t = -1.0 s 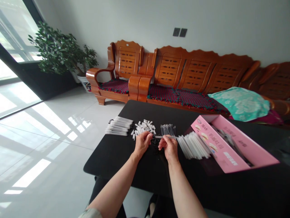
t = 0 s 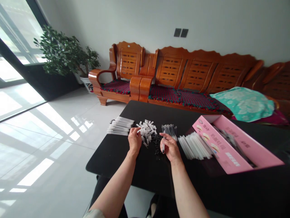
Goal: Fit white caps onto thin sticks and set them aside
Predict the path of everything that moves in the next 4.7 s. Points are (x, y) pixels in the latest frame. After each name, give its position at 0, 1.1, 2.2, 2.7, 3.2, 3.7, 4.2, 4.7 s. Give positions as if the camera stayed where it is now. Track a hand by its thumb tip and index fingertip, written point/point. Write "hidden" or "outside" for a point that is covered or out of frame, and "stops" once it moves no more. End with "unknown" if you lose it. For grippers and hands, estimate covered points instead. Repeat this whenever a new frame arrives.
translucent white pen barrel: (164, 145) (167, 137) (167, 137) (167, 139) (161, 130) (118, 128) hidden hidden
white pen cap: (139, 131) (148, 136) (155, 138) (156, 141) (149, 133) (108, 128) hidden hidden
left hand: (139, 132)/(141, 128) (152, 134)/(151, 135) (157, 139)/(157, 140) (158, 141)/(160, 142) (150, 133)/(151, 132) (108, 126)/(109, 127) (108, 126)/(108, 125) (140, 132)/(141, 133)
right hand: (164, 139)/(162, 133) (166, 136)/(164, 135) (165, 136)/(163, 136) (166, 136)/(165, 138) (169, 135)/(166, 134) stops

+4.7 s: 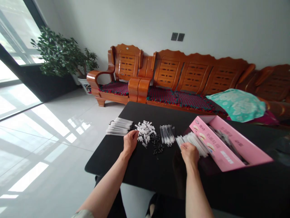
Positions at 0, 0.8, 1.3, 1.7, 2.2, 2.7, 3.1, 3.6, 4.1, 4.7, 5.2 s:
translucent white pen barrel: (180, 143) (178, 142) (175, 136) (177, 134) (175, 134) (175, 135) (175, 135) (176, 137) (175, 140) (178, 136) (177, 136)
thin pen ink refill: hidden hidden hidden hidden hidden (164, 133) (161, 128) (154, 130) (155, 130) (157, 136) (159, 138)
left hand: (139, 132)/(140, 133) (138, 133)/(139, 133) (139, 133)/(140, 133) (155, 134)/(156, 133) (163, 135)/(160, 132) (161, 134)/(160, 133) (158, 131)/(159, 132) (150, 134)/(150, 136) (151, 137)/(152, 134) (151, 139)/(154, 137) (152, 140)/(155, 139)

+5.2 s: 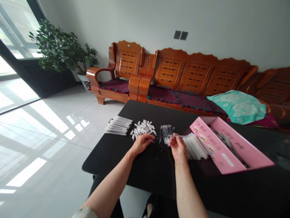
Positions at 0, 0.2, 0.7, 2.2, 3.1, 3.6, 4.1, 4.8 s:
translucent white pen barrel: (178, 137) (176, 136) (179, 139) (176, 138) (169, 139) (166, 139) stops
left hand: (151, 140)/(155, 139) (155, 142)/(156, 140) (152, 137)/(152, 137) (162, 152)/(160, 151) (154, 136)/(154, 136) (155, 138)/(155, 138) stops
right hand: (177, 137)/(175, 134) (172, 137)/(170, 136) (180, 138)/(180, 137) (176, 138)/(175, 137) (167, 140)/(165, 137) (164, 140)/(162, 137) stops

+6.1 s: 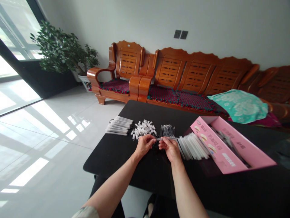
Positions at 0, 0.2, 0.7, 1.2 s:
small black pen tip: (156, 139) (155, 139) (156, 140) (162, 144)
left hand: (156, 139)/(155, 142) (156, 139)/(155, 140) (156, 138)/(154, 142) (144, 131)/(145, 132)

